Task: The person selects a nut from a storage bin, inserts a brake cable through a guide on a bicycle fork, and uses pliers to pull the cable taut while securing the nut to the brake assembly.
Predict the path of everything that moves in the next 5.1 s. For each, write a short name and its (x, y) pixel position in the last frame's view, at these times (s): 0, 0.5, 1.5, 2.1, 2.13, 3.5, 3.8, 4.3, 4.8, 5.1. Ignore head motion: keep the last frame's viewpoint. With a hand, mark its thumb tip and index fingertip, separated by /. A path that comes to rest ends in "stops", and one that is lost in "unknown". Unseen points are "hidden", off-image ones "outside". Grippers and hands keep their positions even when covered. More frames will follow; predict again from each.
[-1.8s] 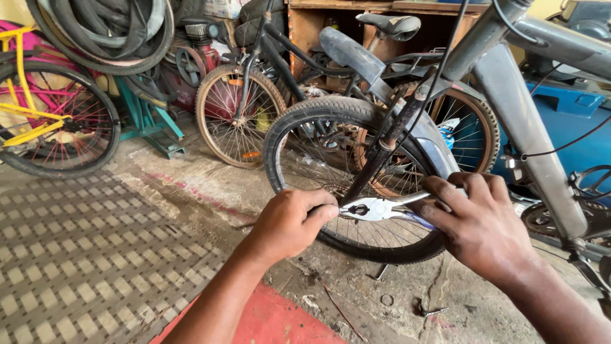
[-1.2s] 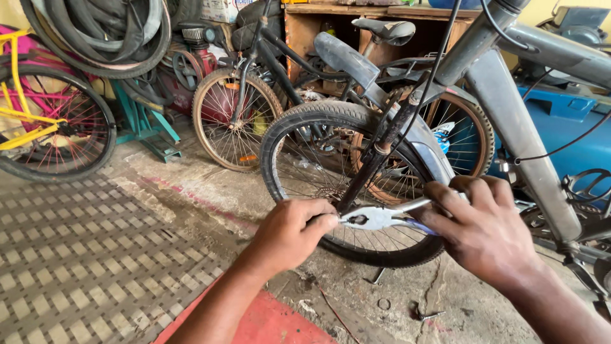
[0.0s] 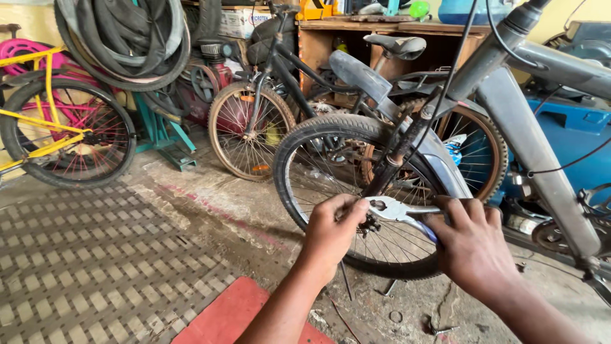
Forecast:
blue-handled steel pliers: (401, 212) (390, 322) (395, 334) stops
brake cable with bare steel end: (368, 204) (344, 201) (386, 238) (387, 211) (387, 211) (383, 215) (382, 217) (387, 214) (363, 250) (370, 274)
short piece of black cable housing: (346, 279) (327, 268) hidden (338, 285) (339, 285) (338, 289) (339, 291) (329, 296) (303, 307) (285, 314)
left hand: (362, 203)/(364, 210) (333, 198)/(336, 196) (348, 222)/(347, 217) (359, 226)/(363, 221) (358, 224)/(362, 221) (363, 220)/(369, 223) (361, 218)/(367, 222) (371, 220)/(373, 227) (360, 253)/(351, 256) (361, 304)/(352, 302)
right hand: (438, 246)/(422, 213) (378, 311)/(388, 314) (400, 272)/(401, 275) (410, 203)/(412, 202) (410, 203)/(414, 201) (400, 205)/(406, 202) (399, 209)/(404, 205) (387, 217)/(395, 209) (371, 242)/(365, 241) (379, 235)/(377, 229)

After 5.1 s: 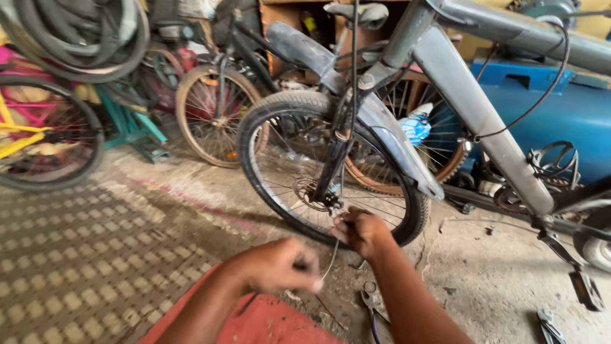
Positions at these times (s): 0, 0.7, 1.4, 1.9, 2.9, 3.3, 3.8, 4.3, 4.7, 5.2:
brake cable with bare steel end: (333, 256) (348, 192) (352, 201) (353, 199) (349, 190) (349, 217) (337, 197) (336, 198) (334, 201) (334, 224)
short piece of black cable housing: (248, 304) hidden hidden hidden hidden hidden (285, 264) stops
left hand: (316, 288)/(310, 287) (333, 206)/(332, 204) (350, 192)/(344, 183) (352, 190)/(352, 188) (355, 190)/(348, 188) (327, 200)/(325, 203) (338, 220)/(340, 211) (341, 219)/(341, 203) (343, 222)/(339, 203) (327, 224)/(325, 220)
right hand: (345, 217)/(344, 211) (353, 204)/(357, 197) (354, 208)/(360, 201) (356, 206)/(364, 201) (355, 202)/(354, 212) (357, 235)/(355, 234) (346, 187)/(345, 185) (344, 188)/(344, 185) (341, 190)/(340, 186) (346, 209)/(345, 204)

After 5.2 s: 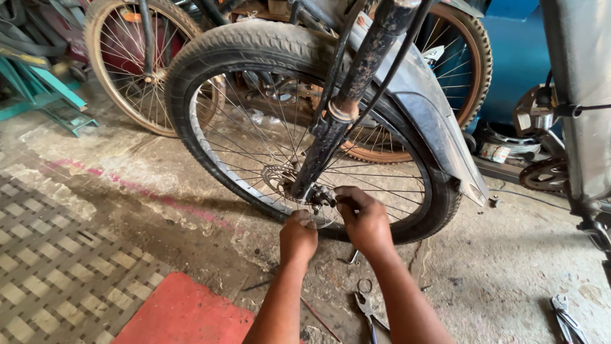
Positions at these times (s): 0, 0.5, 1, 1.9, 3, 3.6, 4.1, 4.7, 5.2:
brake cable with bare steel end: (323, 224) (310, 211) (307, 213) (306, 213) (306, 212) (310, 213) (331, 222) (334, 209) (336, 209)
left hand: (312, 222)/(309, 215) (320, 208)/(311, 216) (318, 203)/(313, 224) (320, 204)/(315, 218) (321, 202)/(318, 216) (322, 202)/(318, 215) (321, 204)/(321, 213) stops
right hand: (341, 205)/(340, 197) (329, 231)/(330, 226) (335, 215)/(330, 218) (328, 214)/(323, 217) (329, 215)/(324, 218) (334, 217)/(337, 209) (343, 247)/(341, 246) (355, 209)/(357, 208) (353, 208)/(356, 208)

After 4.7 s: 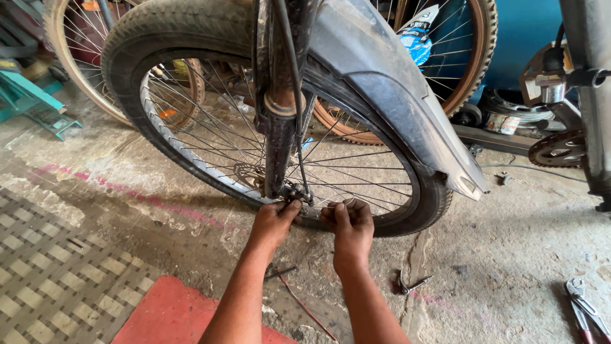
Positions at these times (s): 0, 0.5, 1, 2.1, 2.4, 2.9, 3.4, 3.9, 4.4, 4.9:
brake cable with bare steel end: (317, 208) (318, 209) (317, 209) (311, 200) (323, 222) (324, 219) (312, 212) (312, 202) (312, 201) (305, 193)
left hand: (298, 203)/(296, 223) (297, 202)/(296, 221) (298, 204)/(296, 222) (298, 204)/(298, 221) (300, 203)/(300, 221) (301, 203)/(301, 219) (301, 203)/(299, 223) (300, 203)/(300, 221) (300, 202)/(300, 222) (299, 202)/(303, 212)
right hand: (341, 206)/(343, 205) (338, 206)/(341, 206) (338, 205)/(340, 205) (309, 216)/(311, 212) (304, 222)/(305, 208) (302, 215)/(301, 212) (299, 251)/(294, 243) (307, 220)/(308, 208) (320, 210)/(317, 204) (309, 195)/(307, 191)

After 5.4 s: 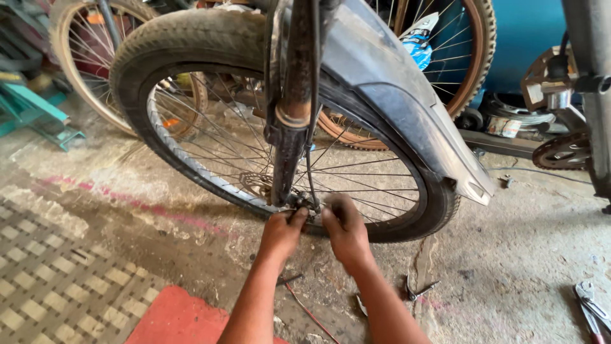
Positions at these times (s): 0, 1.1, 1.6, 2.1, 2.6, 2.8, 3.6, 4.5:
left hand: (304, 207)/(303, 229) (307, 209)/(308, 228) (310, 211)/(302, 225) (303, 207)/(310, 225) (304, 207)/(311, 226) (305, 207)/(313, 225) (307, 205)/(314, 220) (308, 205)/(315, 218)
right hand: (322, 217)/(321, 206) (318, 221)/(317, 216) (312, 224)/(313, 216) (316, 222)/(317, 222) (318, 223)/(316, 223) (321, 218)/(316, 223) (325, 214)/(321, 219) (323, 222)/(322, 218)

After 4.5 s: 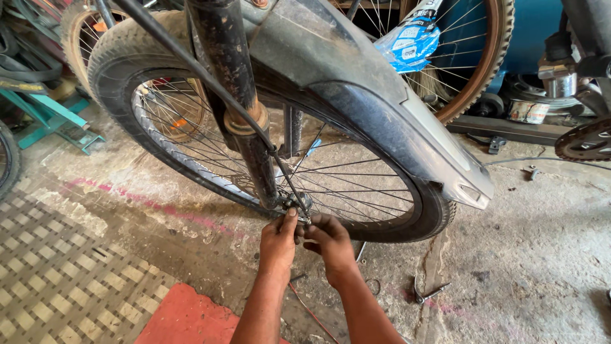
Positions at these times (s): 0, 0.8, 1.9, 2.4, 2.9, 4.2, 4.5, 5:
L-shaped Allen key: (360, 251) (360, 251) (360, 251) (360, 251) (360, 251) (367, 272) (340, 252) (315, 226)
right hand: (312, 228)/(311, 223) (312, 215)/(305, 227) (313, 227)/(309, 227) (314, 226)/(307, 235) (321, 287)/(322, 263) (376, 275)/(379, 280) (331, 270)/(332, 267) (307, 233)/(304, 230)

